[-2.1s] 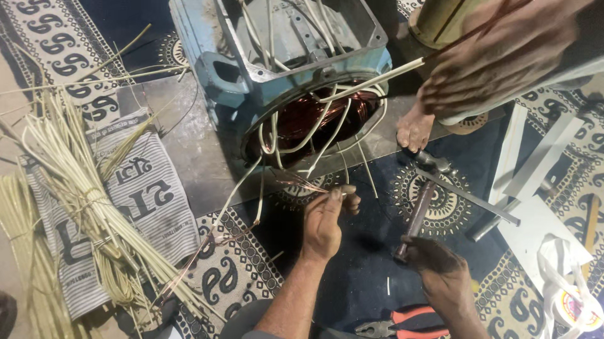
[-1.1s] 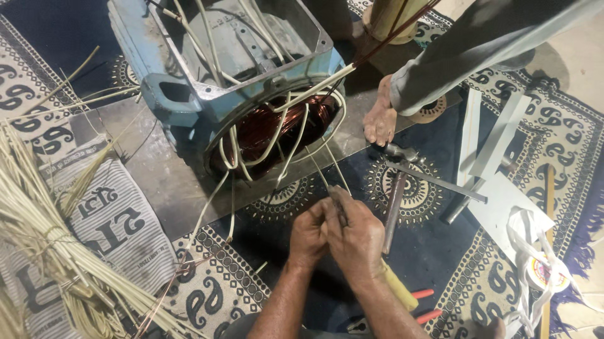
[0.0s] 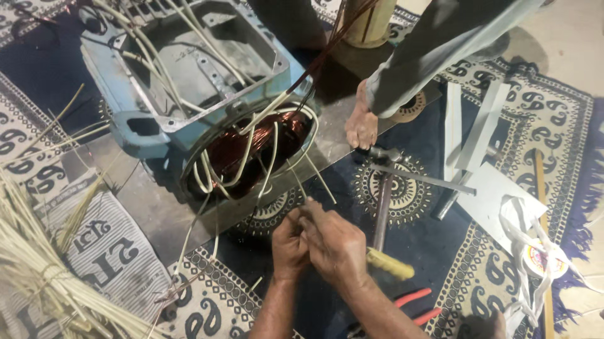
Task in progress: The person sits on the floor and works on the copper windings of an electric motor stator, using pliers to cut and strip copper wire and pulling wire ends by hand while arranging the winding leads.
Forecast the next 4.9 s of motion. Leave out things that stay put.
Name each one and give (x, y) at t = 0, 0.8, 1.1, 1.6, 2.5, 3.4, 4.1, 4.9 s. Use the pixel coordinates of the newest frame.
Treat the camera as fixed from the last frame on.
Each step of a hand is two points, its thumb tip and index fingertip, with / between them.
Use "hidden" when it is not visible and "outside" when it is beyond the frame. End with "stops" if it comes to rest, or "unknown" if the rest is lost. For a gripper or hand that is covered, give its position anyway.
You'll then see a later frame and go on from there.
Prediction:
yellow-handled knife: (377, 259) (388, 249) (430, 270) (407, 252) hidden (411, 253) (413, 202) hidden
sleeved copper winding lead: (307, 201) (310, 213) (319, 218) (313, 215) (315, 210) (318, 207) (292, 194) (316, 201)
left hand: (314, 222)/(314, 207) (317, 217)/(314, 204) (320, 216)/(319, 205) (315, 213)/(317, 201) (314, 206)/(317, 197) (317, 203)/(319, 196) (288, 195)/(300, 196) (321, 204)/(325, 201)
right hand: (304, 227)/(307, 202) (313, 248)/(307, 224) (339, 262)/(349, 223) (340, 291)/(320, 256) (338, 252)/(367, 207) (347, 280)/(331, 252) (339, 233)/(332, 208) (359, 149)/(356, 140)

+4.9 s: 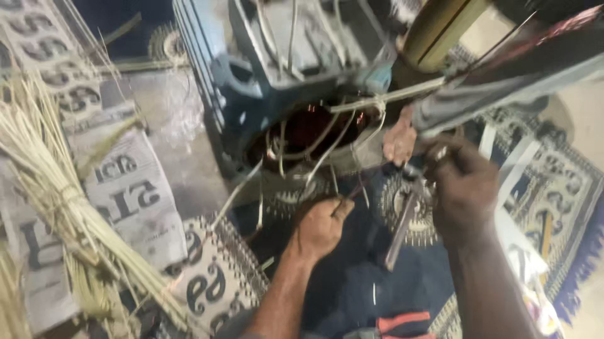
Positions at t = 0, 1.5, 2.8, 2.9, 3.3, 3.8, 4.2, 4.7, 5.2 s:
yellow-handled knife: hidden (432, 285) (370, 304) (378, 305) (378, 284) (411, 312) (440, 294) (468, 200) (466, 181)
sleeved copper winding lead: (343, 201) (351, 211) (361, 214) (364, 214) (367, 211) (368, 214) (361, 212) (354, 221) (354, 222)
left hand: (349, 205)/(351, 203) (359, 212)/(356, 211) (357, 217)/(354, 216) (363, 216)/(361, 211) (364, 214)/(366, 207) (365, 218)/(363, 214) (360, 214)/(361, 211) (348, 222)/(348, 216) (349, 222)/(355, 215)
right hand: (418, 163)/(414, 153) (466, 212)/(461, 210) (392, 225)/(399, 211) (410, 230)/(415, 217) (373, 237)/(382, 221) (447, 226)/(440, 228) (470, 226)/(454, 234) (380, 224)/(387, 208) (372, 250)/(383, 242)

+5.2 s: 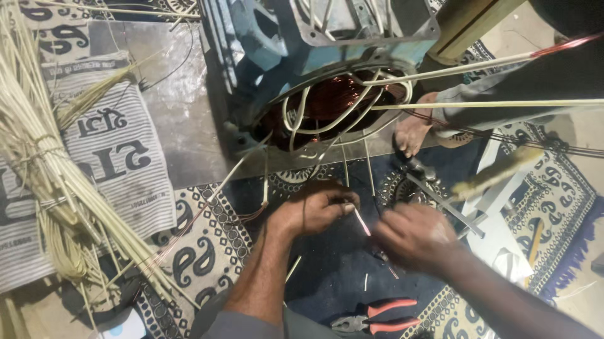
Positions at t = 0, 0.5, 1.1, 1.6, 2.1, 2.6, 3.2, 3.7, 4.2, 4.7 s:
yellow-handled knife: (481, 179) (482, 220) (473, 314) outside outside outside outside outside outside outside
sleeved copper winding lead: (355, 209) (352, 211) (348, 207) (324, 179) (267, 179) (272, 185) (313, 188) (317, 184) (311, 200) (309, 199)
left hand: (351, 209)/(356, 203) (347, 210)/(353, 204) (343, 204)/(350, 198) (318, 197)/(319, 183) (240, 184)/(250, 174) (245, 195)/(244, 186) (275, 213)/(278, 189) (319, 185)/(321, 193) (314, 215)/(319, 210) (306, 275)/(306, 268)
right hand: (372, 240)/(385, 232) (378, 237)/(399, 228) (375, 327)/(393, 318) outside/(379, 328) outside/(373, 338) (371, 331)/(373, 321) (355, 338)/(359, 329) (343, 336)/(352, 329) (341, 333)/(350, 324) (359, 313)/(361, 306)

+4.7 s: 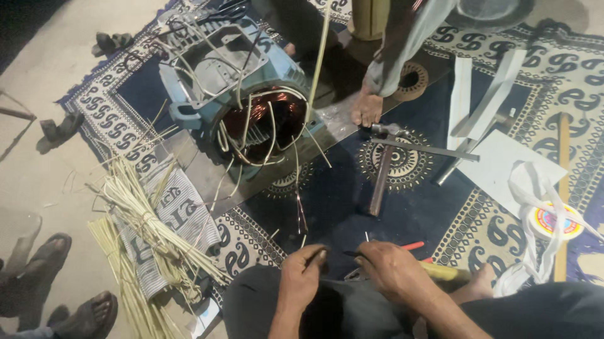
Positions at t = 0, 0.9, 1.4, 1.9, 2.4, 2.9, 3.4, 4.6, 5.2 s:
sleeved copper winding lead: (298, 193) (289, 205) (301, 209) (301, 202) (327, 193) (331, 194) (334, 186) (301, 190) (301, 190)
left hand: (317, 249)/(319, 245) (292, 210)/(288, 207) (299, 218)/(307, 217) (300, 223)/(311, 221) (339, 226)/(342, 225) (336, 225)/(343, 229) (316, 204)/(289, 189) (344, 249)/(277, 185) (328, 242)/(277, 186)
right hand: (358, 262)/(362, 257) (361, 289)/(361, 280) (362, 290)/(362, 283) (371, 266)/(373, 260) (361, 221)/(366, 217) (345, 206)/(343, 212) (341, 226)/(337, 228) (312, 259)/(305, 229) (323, 267)/(322, 234)

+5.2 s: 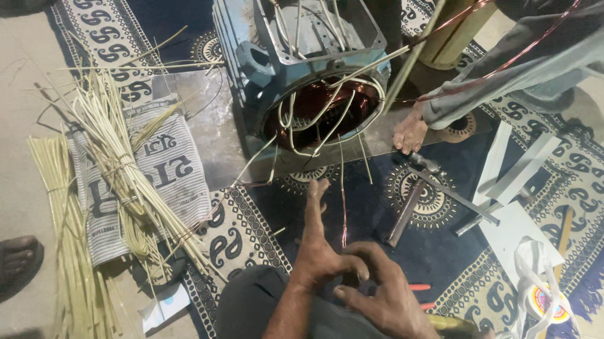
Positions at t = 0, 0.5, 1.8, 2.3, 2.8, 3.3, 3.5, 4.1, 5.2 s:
sleeved copper winding lead: (343, 200) (343, 198) (347, 176) (340, 171) (341, 176) (340, 180) (343, 184) (338, 183) (341, 176)
left hand: (363, 269)/(311, 183) (341, 218)/(342, 192) (317, 158)/(326, 154) (342, 175)/(344, 173) (324, 167)/(329, 163) (331, 174)/(338, 176) (325, 174)/(333, 178) (310, 169)/(318, 169) (332, 174)/(329, 170)
right hand: (341, 291)/(346, 254) (352, 282)/(351, 270) (355, 190)/(352, 199) (347, 190)/(345, 189) (349, 190)/(350, 187) (346, 189)/(347, 185) (349, 189)/(350, 185) (347, 190)/(345, 183) (346, 185)/(348, 167)

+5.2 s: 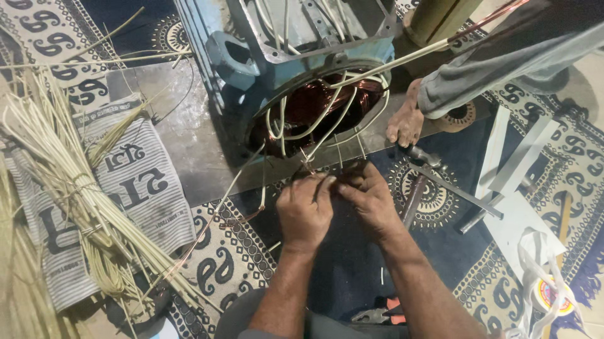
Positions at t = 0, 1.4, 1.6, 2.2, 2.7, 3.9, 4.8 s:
sleeved copper winding lead: (337, 179) (344, 190) (349, 186) (357, 202) (350, 214) (341, 208) (326, 205)
left hand: (327, 178)/(324, 174) (337, 188)/(338, 200) (344, 194)/(342, 202) (326, 206)/(316, 214) (355, 227)/(352, 227) (347, 208)/(354, 208) (332, 180)/(334, 183)
right hand: (342, 188)/(343, 166) (347, 193)/(352, 179) (353, 189)/(356, 171) (369, 203)/(356, 199) (366, 202)/(365, 199) (346, 284)/(347, 305) (328, 240)/(333, 246)

